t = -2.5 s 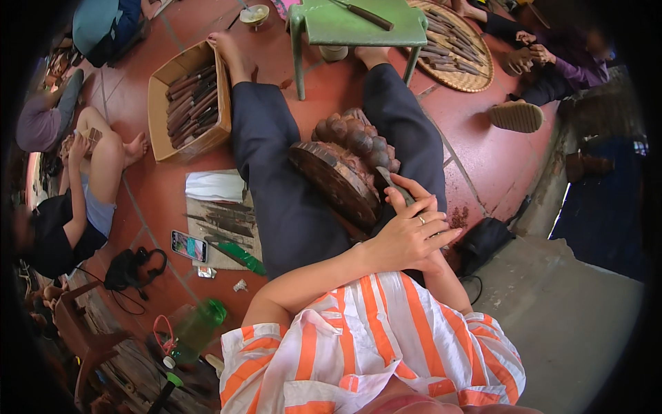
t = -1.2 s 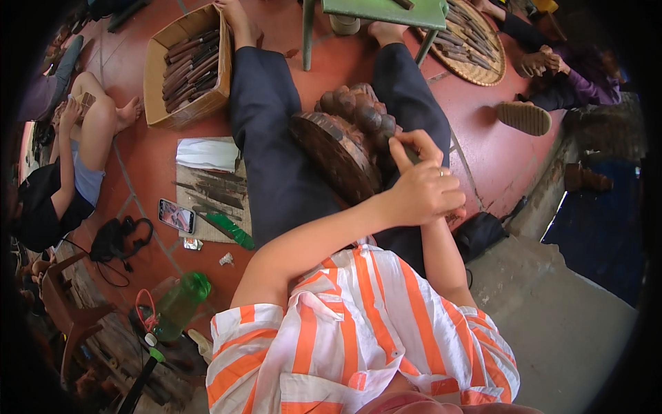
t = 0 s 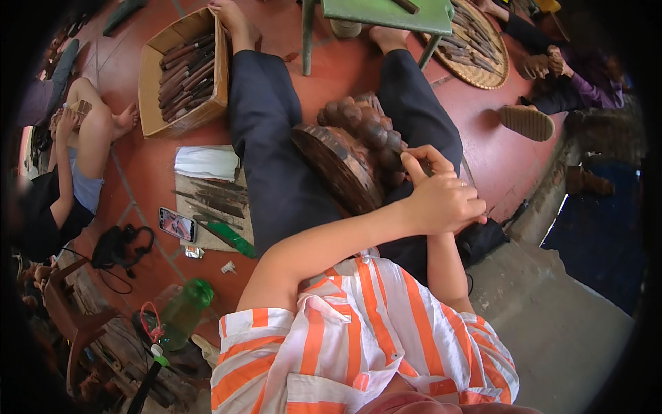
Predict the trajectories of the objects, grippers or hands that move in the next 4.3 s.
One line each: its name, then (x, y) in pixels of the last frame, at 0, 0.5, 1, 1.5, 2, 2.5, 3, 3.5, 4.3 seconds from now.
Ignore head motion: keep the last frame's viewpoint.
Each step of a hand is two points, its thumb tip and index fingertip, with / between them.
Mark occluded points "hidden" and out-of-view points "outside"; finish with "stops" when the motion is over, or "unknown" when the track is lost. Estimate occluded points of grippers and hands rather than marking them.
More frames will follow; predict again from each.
flat metal carving knife: (425, 167) (420, 170) (433, 171) (430, 165) (422, 163) (425, 152) (419, 158) (423, 155) (423, 161)
left hand: (477, 224)/(464, 210) (479, 218)/(465, 205) (405, 124)/(400, 93) (372, 104)/(343, 91) (378, 111)/(344, 95) stops
right hand: (397, 166)/(405, 163) (396, 167)/(397, 165) (402, 149)/(404, 148) (397, 150)/(400, 152) (398, 149)/(402, 153) (399, 143)/(401, 147) (399, 145)/(401, 150) (399, 142)/(402, 144) (397, 149)/(401, 150)

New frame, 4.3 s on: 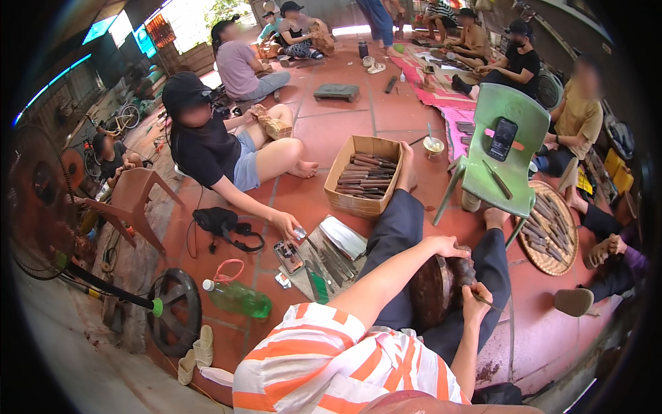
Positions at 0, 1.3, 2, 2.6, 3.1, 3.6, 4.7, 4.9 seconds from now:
flat metal carving knife: (482, 299) (478, 300) (481, 299) (470, 297) (464, 297) (467, 294) (468, 304) (469, 302)

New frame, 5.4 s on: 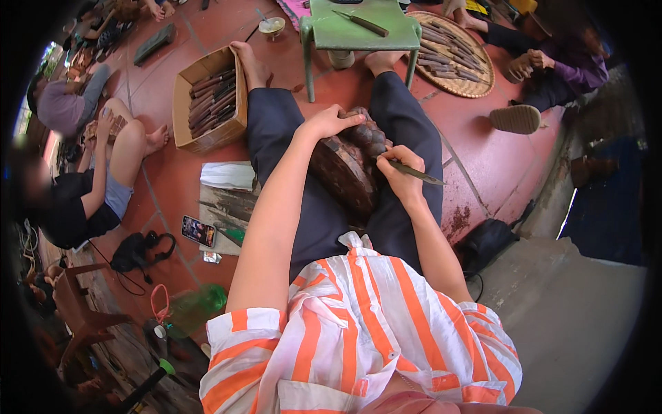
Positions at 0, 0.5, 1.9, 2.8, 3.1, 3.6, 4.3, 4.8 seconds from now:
flat metal carving knife: (412, 172) (425, 175) (418, 162) (422, 141) (423, 139) (430, 146) (427, 141) (433, 148)

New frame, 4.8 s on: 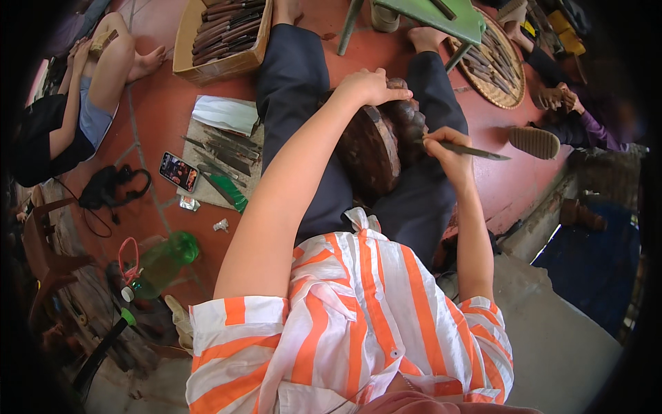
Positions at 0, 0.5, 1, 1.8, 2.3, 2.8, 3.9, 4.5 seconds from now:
flat metal carving knife: (467, 150) (451, 147) (453, 153) (450, 170) (438, 158) (441, 149) (455, 155) (439, 155)
right hand: (426, 134)/(424, 134) (420, 131)/(423, 130) (418, 137)/(422, 135) (421, 147)/(425, 143) (416, 139)/(419, 134) (415, 137)/(418, 132) (422, 143)/(424, 138) (414, 141)/(416, 134)

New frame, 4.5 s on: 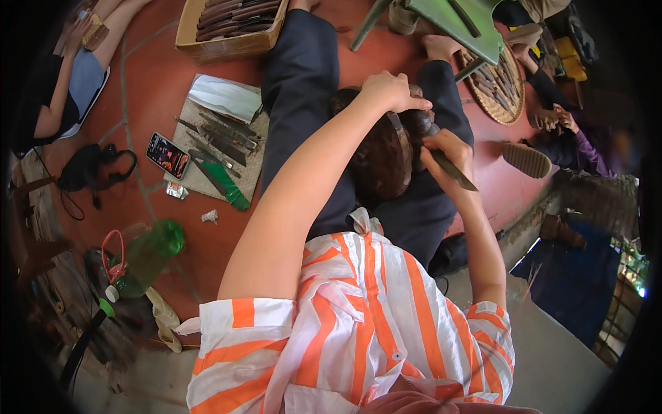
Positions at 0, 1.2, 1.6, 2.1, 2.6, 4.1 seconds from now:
flat metal carving knife: (450, 169) (446, 172) (448, 175) (454, 167) (455, 183) (439, 193)
right hand: (428, 151)/(431, 145) (426, 156)/(430, 150) (429, 157)/(430, 150) (431, 153)/(431, 145) (434, 164)/(436, 157) (424, 164)/(426, 162)

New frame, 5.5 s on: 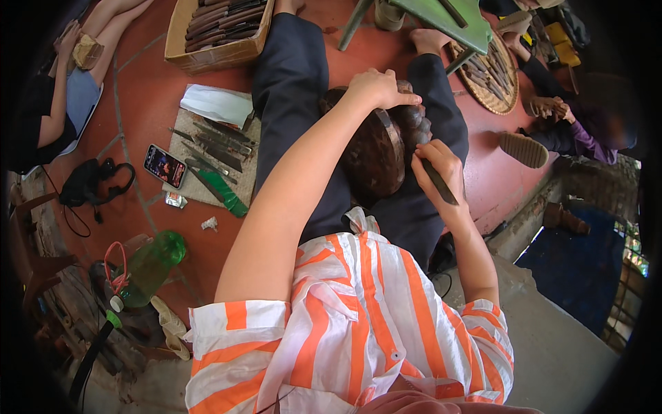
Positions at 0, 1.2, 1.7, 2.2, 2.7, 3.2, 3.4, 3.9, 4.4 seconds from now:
flat metal carving knife: (437, 179) (439, 186) (431, 174) (433, 187) (434, 181) (434, 178) (437, 187) (434, 183) (444, 199)
right hand: (417, 154)/(419, 152) (420, 162)/(422, 159) (416, 151)/(419, 150) (416, 160)/(419, 158) (416, 154)/(420, 153) (417, 154)/(420, 152) (418, 156)/(421, 154) (416, 158)/(419, 155) (427, 174)/(431, 167)

